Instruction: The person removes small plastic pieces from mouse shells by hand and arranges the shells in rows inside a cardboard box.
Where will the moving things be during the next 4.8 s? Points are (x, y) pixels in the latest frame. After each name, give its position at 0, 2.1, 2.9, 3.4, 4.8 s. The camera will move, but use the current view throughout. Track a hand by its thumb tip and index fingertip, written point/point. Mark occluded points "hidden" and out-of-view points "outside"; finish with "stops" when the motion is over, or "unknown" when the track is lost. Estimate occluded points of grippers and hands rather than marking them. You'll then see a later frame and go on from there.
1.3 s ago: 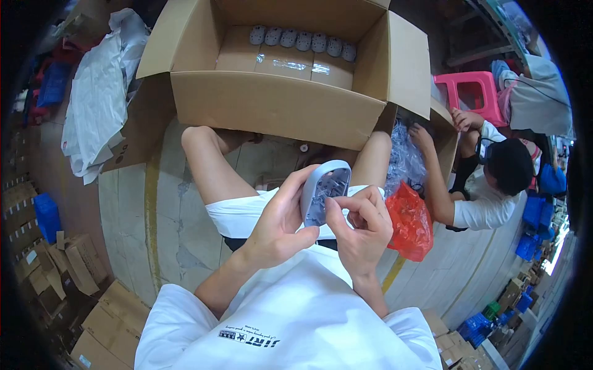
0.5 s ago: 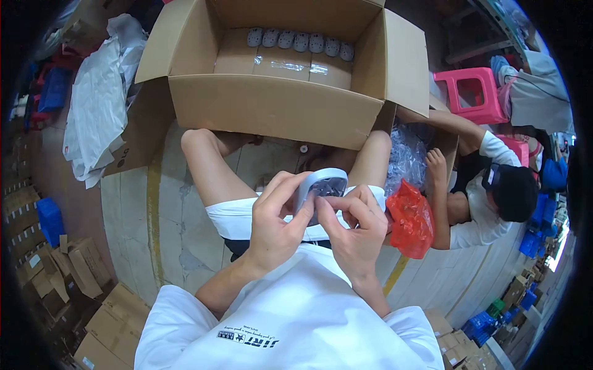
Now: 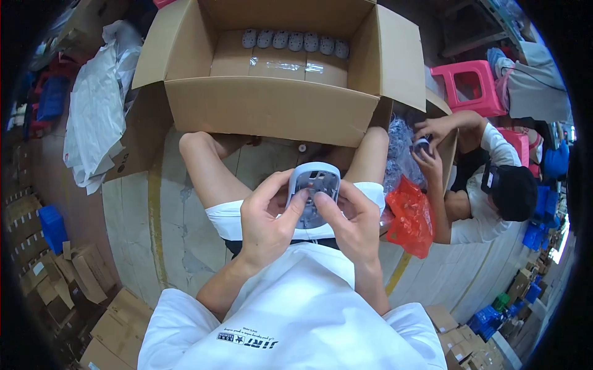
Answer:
light blue-grey mouse shell: (312, 193) (404, 201) (384, 190) (340, 203) (364, 184)
left hand: (307, 198)/(304, 175) (403, 201)/(404, 190) (379, 193)/(383, 177) (336, 207)/(336, 184) (370, 185)/(362, 172)
right hand: (316, 204)/(317, 182) (429, 219)/(428, 213) (434, 227)/(430, 221) (357, 231)/(358, 227) (398, 176)/(400, 179)

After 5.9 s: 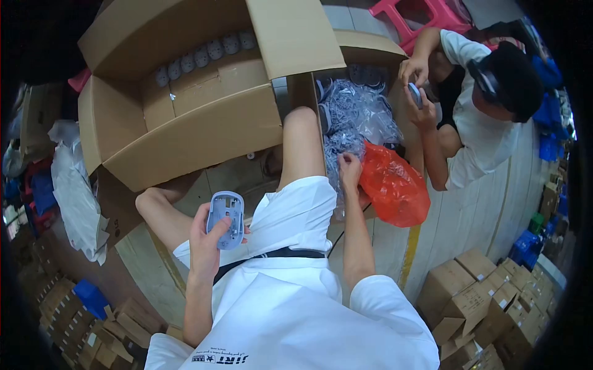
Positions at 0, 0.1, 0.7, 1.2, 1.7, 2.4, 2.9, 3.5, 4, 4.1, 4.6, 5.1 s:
light blue-grey mouse shell: (226, 219) (227, 217) (229, 219) (221, 239) (226, 234) (177, 177) (144, 81) (153, 82) stops
small grey plastic piece: (347, 158) (347, 158) (267, 228) (178, 272) hidden hidden hidden hidden hidden hidden hidden hidden
left hand: (227, 221)/(224, 206) (226, 220)/(222, 205) (216, 247)/(212, 216) (181, 293)/(166, 247) (192, 268)/(183, 241) (118, 194)/(126, 160) (139, 78)/(129, 79) (142, 77)/(141, 84) (161, 113)/(162, 117) (234, 162)/(235, 162) (281, 223)/(276, 229) (271, 203)/(272, 206)
right hand: (338, 157)/(341, 152) (341, 157)/(346, 151) (272, 217)/(265, 208) (186, 267)/(175, 266) (193, 260)/(180, 256) (150, 192)/(155, 158) (256, 122)/(257, 124) (277, 133)/(278, 131) (395, 221)/(391, 223) (401, 197)/(401, 192) (380, 175)/(388, 167) (393, 221)/(391, 219)

